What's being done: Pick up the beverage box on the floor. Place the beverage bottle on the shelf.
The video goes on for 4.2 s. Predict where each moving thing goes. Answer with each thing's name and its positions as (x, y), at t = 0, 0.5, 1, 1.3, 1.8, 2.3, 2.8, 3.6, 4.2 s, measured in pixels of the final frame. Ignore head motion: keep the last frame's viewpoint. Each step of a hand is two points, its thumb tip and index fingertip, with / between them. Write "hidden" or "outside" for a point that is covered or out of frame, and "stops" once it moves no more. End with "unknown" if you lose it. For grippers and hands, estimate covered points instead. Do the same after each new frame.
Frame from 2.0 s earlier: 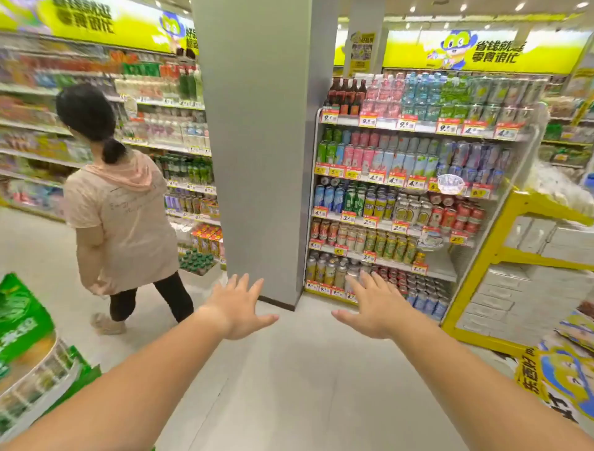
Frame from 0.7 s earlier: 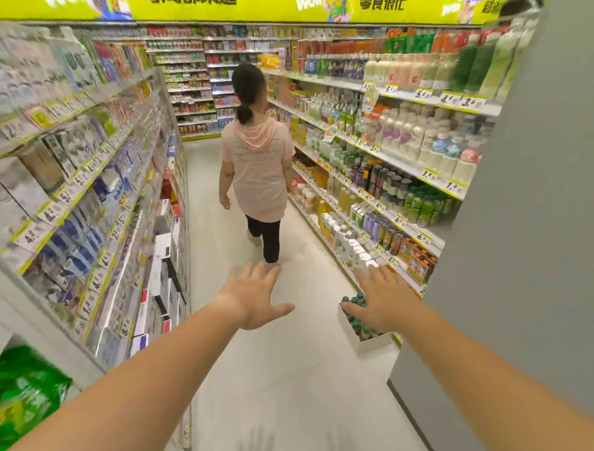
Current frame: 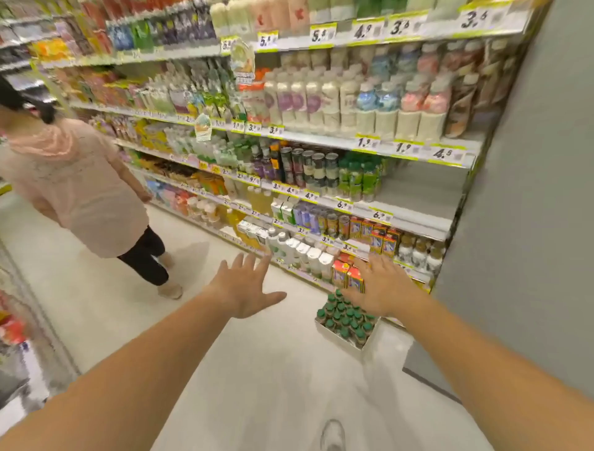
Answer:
green-capped Starbucks coffee bottle: hidden (319, 313) (319, 313) (319, 313) (319, 314) (323, 283) (333, 227) (387, 177) (404, 158)
green-capped Starbucks coffee bottle: hidden (360, 338) (360, 338) (360, 338) (361, 337) (356, 300) (363, 241) (418, 193) (427, 166)
left hand: (284, 288)/(267, 250) (313, 260)/(315, 237) (316, 308)/(317, 289) (319, 324)/(318, 306) (323, 325)/(323, 316) (331, 290)/(334, 283) (343, 228)/(345, 223) (396, 172)/(392, 167) (411, 157)/(409, 151)
right hand: (343, 286)/(355, 253) (351, 275)/(372, 261) (344, 323)/(361, 316) (350, 338)/(363, 334) (353, 338)/(360, 333) (349, 300)/(357, 295) (357, 241)/(363, 238) (413, 190)/(418, 189) (423, 163)/(426, 162)

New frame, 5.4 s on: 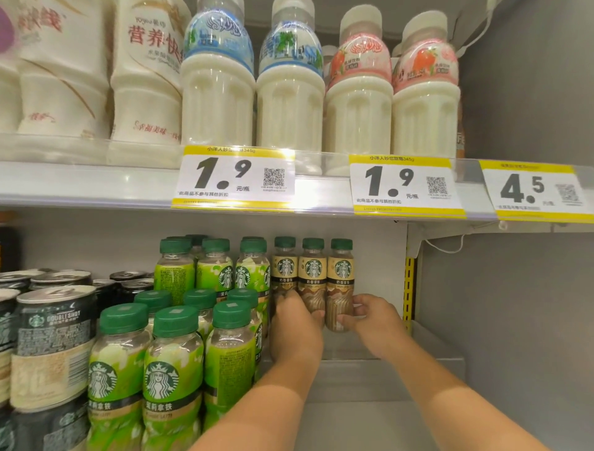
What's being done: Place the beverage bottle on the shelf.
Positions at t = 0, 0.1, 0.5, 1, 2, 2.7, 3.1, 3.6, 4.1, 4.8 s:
green-capped Starbucks coffee bottle: hidden hidden hidden hidden hidden hidden hidden hidden outside (344, 283)
green-capped Starbucks coffee bottle: hidden hidden hidden hidden hidden hidden hidden hidden outside (419, 293)
left hand: (320, 309)/(302, 302) (319, 309)/(302, 303) (320, 312)/(298, 298) (362, 377)/(331, 336) unknown
right hand: (337, 319)/(343, 307) (337, 318)/(343, 305) (340, 317)/(358, 294) (390, 375)/(401, 320) unknown

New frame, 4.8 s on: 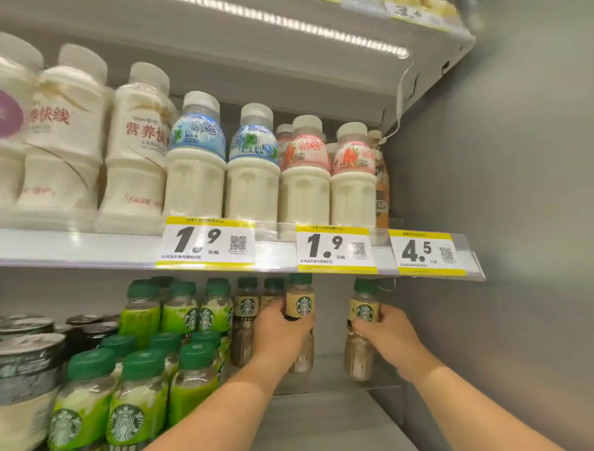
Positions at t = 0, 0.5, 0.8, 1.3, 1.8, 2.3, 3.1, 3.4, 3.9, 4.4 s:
green-capped Starbucks coffee bottle: (300, 321) (309, 329) (324, 323) (323, 319) stops
green-capped Starbucks coffee bottle: (362, 328) (355, 331) (351, 323) (345, 319) stops
left hand: (313, 317)/(307, 314) (320, 366)/(303, 347) (331, 356)/(320, 345) (329, 346)/(318, 350) (329, 362)/(318, 364) (333, 450)/(299, 403) unknown
right hand: (354, 326)/(355, 321) (347, 369)/(359, 345) (346, 357)/(349, 344) (340, 351)/(344, 341) (344, 348)/(352, 341) (359, 417)/(365, 367) outside unknown

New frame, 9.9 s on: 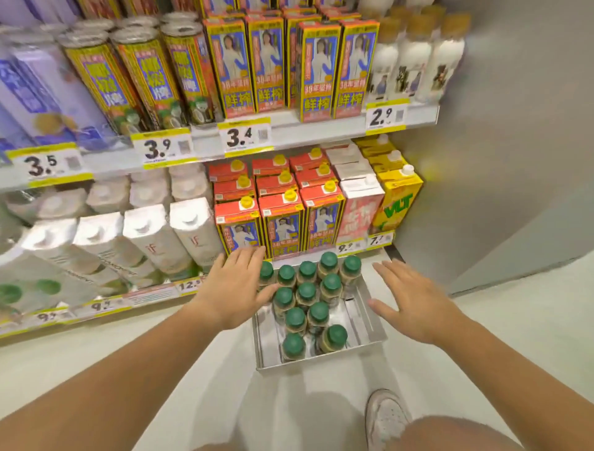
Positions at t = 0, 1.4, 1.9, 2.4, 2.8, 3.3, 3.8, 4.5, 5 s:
green-capped Starbucks coffee bottle: (265, 275) (266, 209) outside outside outside outside outside outside outside
green-capped Starbucks coffee bottle: (350, 273) (353, 234) outside outside outside outside outside outside outside
left hand: (278, 282)/(263, 245) (282, 230)/(265, 212) outside outside outside outside outside outside outside
right hand: (369, 296)/(376, 259) (342, 239)/(354, 232) outside outside outside outside outside outside outside

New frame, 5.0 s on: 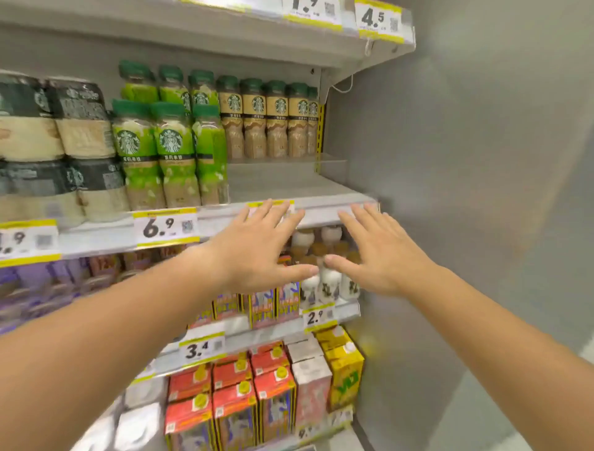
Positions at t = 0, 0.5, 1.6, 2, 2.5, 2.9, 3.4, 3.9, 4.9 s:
green-capped Starbucks coffee bottle: outside outside outside outside (225, 420) (263, 207) (260, 136) (255, 145) (242, 151)
green-capped Starbucks coffee bottle: outside outside outside outside (304, 393) (348, 211) (339, 108) (323, 115) (318, 116)
left hand: (316, 268)/(302, 208) outside/(238, 402) outside outside (233, 422)/(228, 393) (268, 193)/(269, 178) (262, 114)/(240, 96) (261, 137)/(233, 127) (241, 174)/(224, 160)
right hand: (327, 255)/(341, 208) outside/(342, 406) outside outside (298, 398)/(302, 373) (335, 220)/(340, 204) (328, 104)/(335, 101) (312, 111)/(319, 111) (312, 130)/(318, 133)

